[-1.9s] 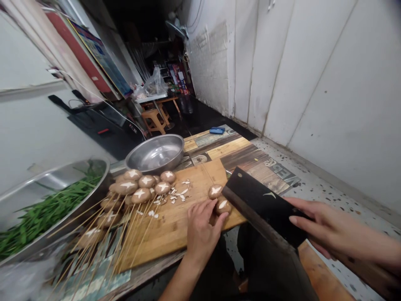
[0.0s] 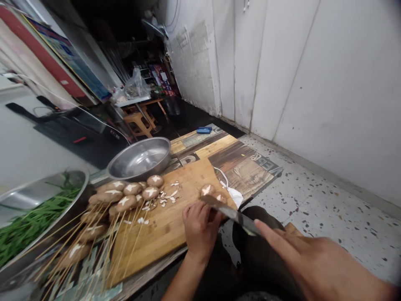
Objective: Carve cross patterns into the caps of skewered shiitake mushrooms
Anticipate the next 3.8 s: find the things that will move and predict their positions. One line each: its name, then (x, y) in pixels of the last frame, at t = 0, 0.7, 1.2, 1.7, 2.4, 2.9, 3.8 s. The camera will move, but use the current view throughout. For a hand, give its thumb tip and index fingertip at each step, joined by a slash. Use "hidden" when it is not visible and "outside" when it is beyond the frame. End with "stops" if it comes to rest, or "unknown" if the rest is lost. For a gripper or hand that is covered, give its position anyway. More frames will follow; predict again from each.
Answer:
cleaver with wooden handle: (241, 220) (262, 203) (263, 201) (260, 201) (258, 202) (268, 196) hidden
left hand: (218, 209)/(214, 204) (221, 207)/(213, 201) (221, 207)/(214, 201) (222, 208)/(214, 201) (221, 208)/(214, 200) (214, 202)/(210, 192) (162, 200)/(170, 190)
right hand: (284, 256)/(250, 221) (274, 206)/(258, 194) (275, 199)/(260, 197) (271, 194)/(258, 194) (268, 197)/(254, 198) (279, 192)/(263, 192) unknown

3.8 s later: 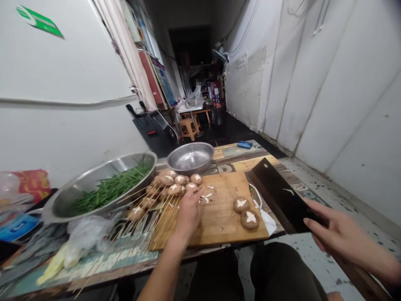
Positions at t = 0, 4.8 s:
left hand: (201, 198)/(208, 192) (147, 233)/(154, 226)

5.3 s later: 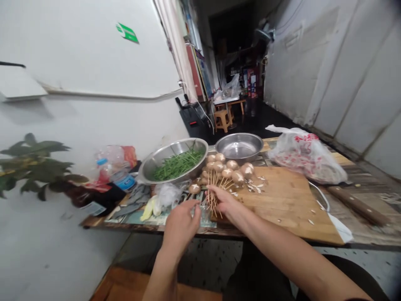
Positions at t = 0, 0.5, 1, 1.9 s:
bunch of mushroom skewers: (223, 175) (224, 175) (224, 175) (275, 159)
single mushroom skewer: (194, 190) (194, 190) (194, 189) (233, 175)
left hand: (198, 201)/(202, 198) (209, 203)/(213, 198) (188, 206)/(189, 211) (243, 194)/(245, 197)

